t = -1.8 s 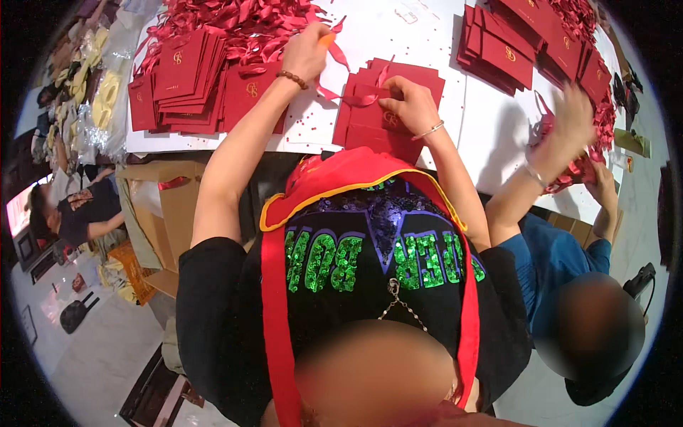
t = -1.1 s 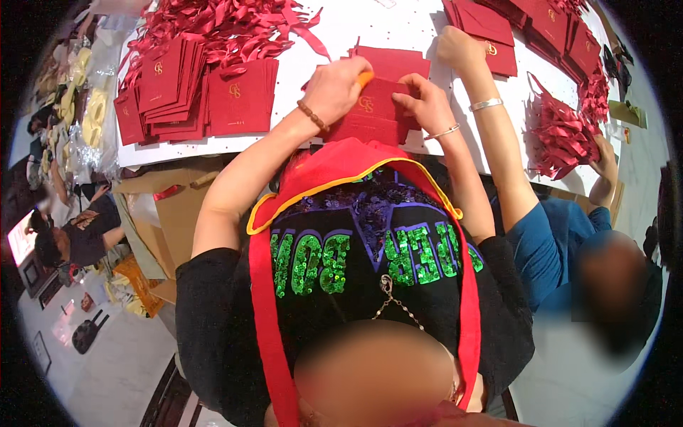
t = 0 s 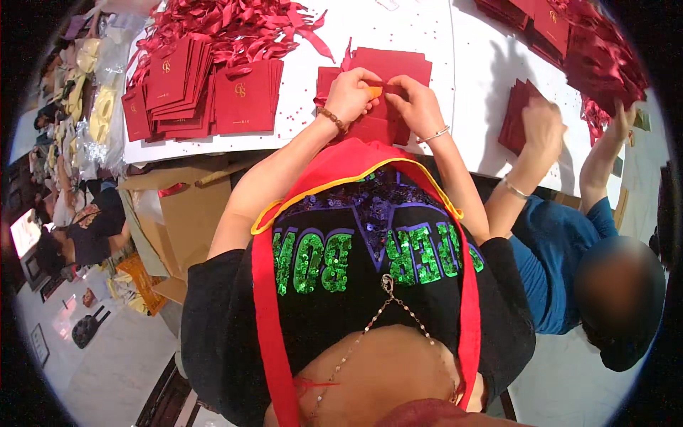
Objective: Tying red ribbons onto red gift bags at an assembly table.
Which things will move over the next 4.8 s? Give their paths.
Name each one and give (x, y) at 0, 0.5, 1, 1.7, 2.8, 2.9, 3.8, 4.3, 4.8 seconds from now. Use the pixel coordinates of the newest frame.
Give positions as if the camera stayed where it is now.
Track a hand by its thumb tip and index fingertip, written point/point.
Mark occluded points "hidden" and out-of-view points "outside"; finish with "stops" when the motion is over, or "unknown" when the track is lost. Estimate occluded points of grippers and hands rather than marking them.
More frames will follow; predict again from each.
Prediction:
red gift bag with gold logo: (365, 111) (366, 112) (363, 110) (348, 115) (347, 113) (347, 112) (347, 112) (341, 112) (348, 91)
red satin ribbon: (323, 100) (323, 97) (323, 99) (339, 108) (345, 98) (346, 97) (345, 95) (345, 92) (369, 60)
left hand: (373, 89)/(379, 83) (373, 92)/(379, 82) (374, 90)/(379, 83) (367, 84)/(365, 84) (369, 58)/(366, 59) (366, 57)/(365, 59) (340, 62)/(344, 54) (370, 43)/(367, 51) (312, 29)/(325, 30)
right hand: (389, 92)/(392, 81) (392, 98)/(392, 92) (388, 99)/(389, 88) (382, 101)/(379, 92) (376, 104)/(377, 96) (377, 102)/(378, 93) (374, 101)/(376, 90) (367, 107)/(368, 93) (380, 87)/(390, 72)

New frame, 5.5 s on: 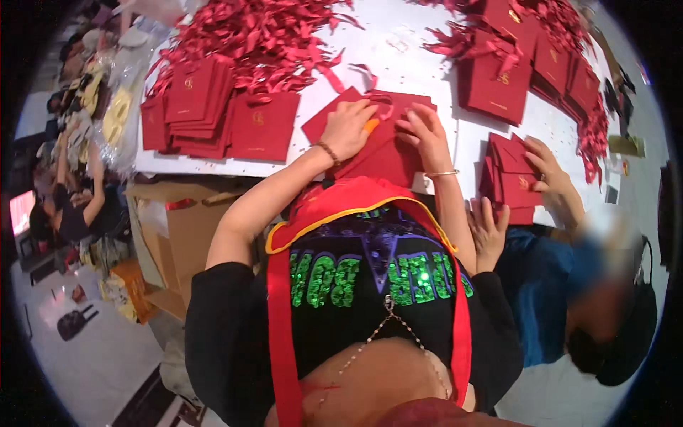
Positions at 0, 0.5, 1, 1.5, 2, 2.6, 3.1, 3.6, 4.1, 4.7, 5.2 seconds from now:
red gift bag with gold logo: (361, 139) (343, 135) (383, 137) (397, 133) (375, 144) stops
red satin ribbon: (378, 98) (384, 99) (383, 98) (381, 96) (379, 95) (377, 91) (370, 94) stops
red satin ribbon: (332, 79) (333, 77) (345, 97) (351, 105) (333, 109) (320, 111) (314, 110) (316, 109) (312, 109) stops
left hand: (368, 124)/(373, 107) (322, 71)/(325, 68) (335, 94)/(335, 93) (351, 110)/(359, 98) (336, 111)/(341, 106) (328, 115)/(340, 98) (330, 136)/(332, 132) (347, 126)/(344, 124) (351, 127)/(345, 124) (349, 128)/(347, 122) (354, 125)/(353, 123)
right hand: (408, 117)/(406, 108) (377, 139)/(387, 124) (421, 134)/(431, 135) (433, 127)/(442, 125) (389, 122)/(405, 116) (388, 127)/(389, 112) (377, 126)/(383, 110) (371, 124)/(372, 112) (361, 125)/(363, 113) (364, 124)/(360, 111) (368, 124)/(363, 110)

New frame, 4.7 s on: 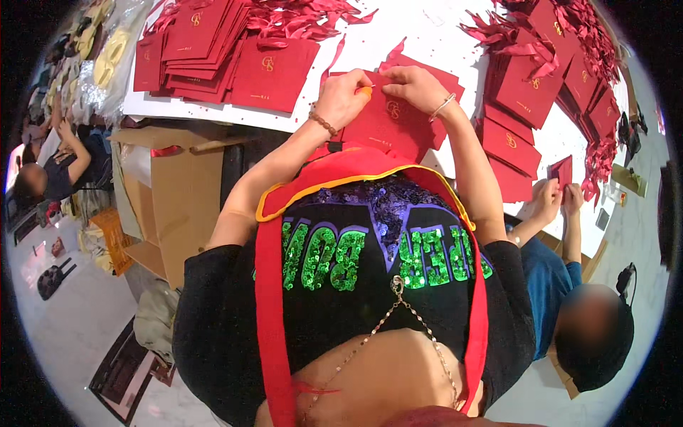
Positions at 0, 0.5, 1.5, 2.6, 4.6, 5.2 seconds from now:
red satin ribbon: (336, 57) (337, 60) (337, 59) (347, 46) (398, 71) (364, 80)
left hand: (369, 88)/(367, 83) (375, 87)/(374, 84) (377, 88)/(377, 84) (371, 82)/(365, 73) (387, 73)/(400, 54) (354, 40)/(364, 31)
right hand: (384, 88)/(381, 74) (389, 89)/(385, 73) (392, 88)/(385, 74) (386, 93)/(390, 82) (399, 103)/(410, 88) (425, 106)/(430, 98)

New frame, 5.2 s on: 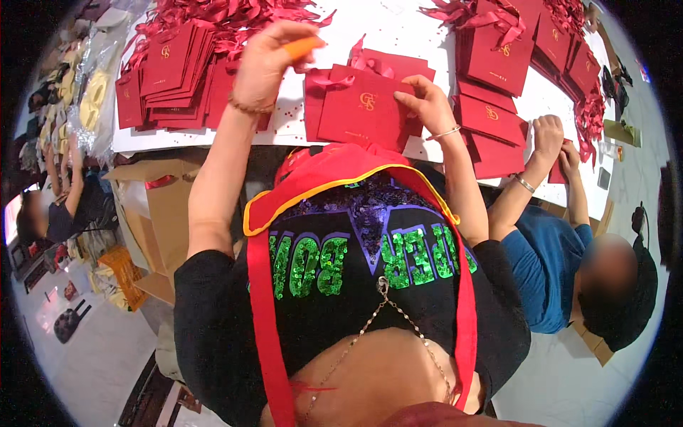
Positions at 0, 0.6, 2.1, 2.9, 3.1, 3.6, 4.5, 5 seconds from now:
red gift bag with gold logo: (364, 109) (358, 110) (355, 116) (344, 116) (345, 115) (342, 113) (343, 115) (350, 93)
red satin ribbon: (363, 58) (357, 54) (353, 48) (344, 57) (342, 60) (336, 66) hidden hidden
red satin ribbon: (332, 81) (371, 71) (370, 79) (329, 110) (331, 108) (336, 100) (335, 99) (366, 59)
left hand: (308, 43)/(315, 32) (372, 90)/(369, 85) (363, 89)/(369, 76) (356, 84)/(356, 90) (359, 83)/(360, 88) (345, 33)/(339, 39) (371, 62)/(359, 69) (311, 19)/(315, 6)
right hand: (397, 95)/(401, 87) (386, 90)/(390, 80) (381, 95)/(381, 87) (371, 99)/(369, 89) (372, 97)/(372, 88) (375, 96)/(376, 89) (368, 99)/(371, 81) (380, 92)/(388, 73)

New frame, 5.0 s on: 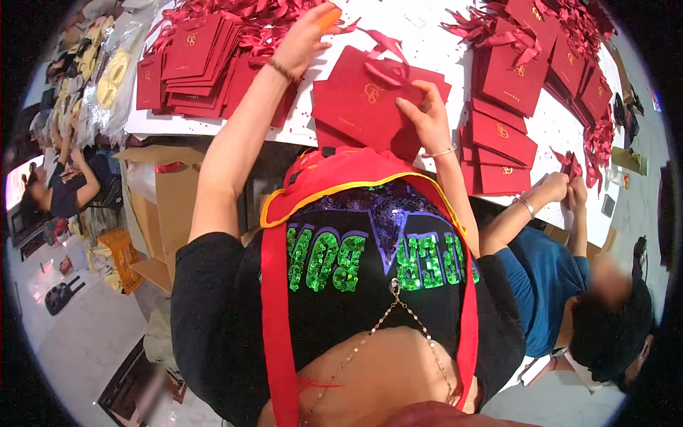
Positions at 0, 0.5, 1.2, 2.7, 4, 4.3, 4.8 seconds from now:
red gift bag with gold logo: (369, 100) (362, 102) (271, 87) (261, 86) stops
red gift bag with gold logo: hidden (396, 134) (396, 134) (380, 113) (380, 126) stops
red satin ribbon: (387, 68) (375, 62) (278, 49) (265, 57) stops
red satin ribbon: hidden hidden hidden (328, 84) (313, 90) stops
left hand: (339, 24)/(343, 12) (343, 81)/(331, 61) (261, 46)/(265, 34) (309, 102)/(305, 103) (365, 95)/(360, 97) stops
right hand: (397, 102)/(407, 85) (392, 78)/(404, 66) (403, 83)/(405, 76) (383, 87)/(383, 77) (379, 101)/(377, 88) stops

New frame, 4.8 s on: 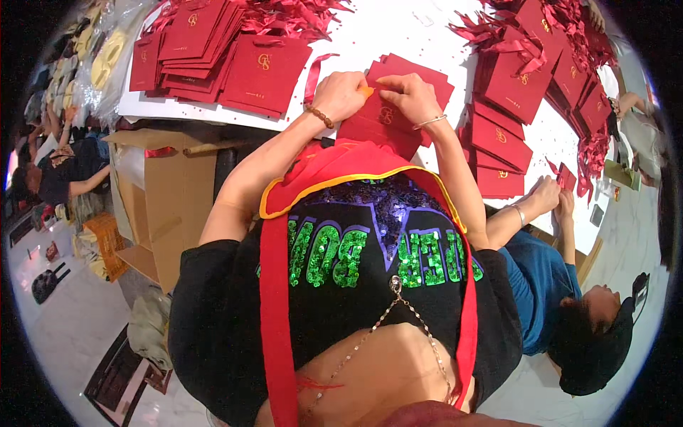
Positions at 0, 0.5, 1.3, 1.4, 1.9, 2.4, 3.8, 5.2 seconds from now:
red satin ribbon: (314, 79) (315, 80) (316, 78) (316, 78) (315, 75) (326, 113) (343, 89) (375, 69)
left hand: (369, 88)/(360, 88) (374, 89)/(365, 87) (377, 93)/(372, 90) (376, 95)/(373, 90) (375, 95)/(371, 82) (365, 80)/(367, 82) (348, 47)/(344, 44) (394, 104)/(402, 94)
right hand: (382, 93)/(379, 81) (385, 94)/(383, 84) (387, 93)/(385, 83) (387, 94)/(385, 83) (386, 98)/(385, 88) (381, 102)/(381, 92) (389, 90)/(394, 82) (402, 102)/(410, 89)

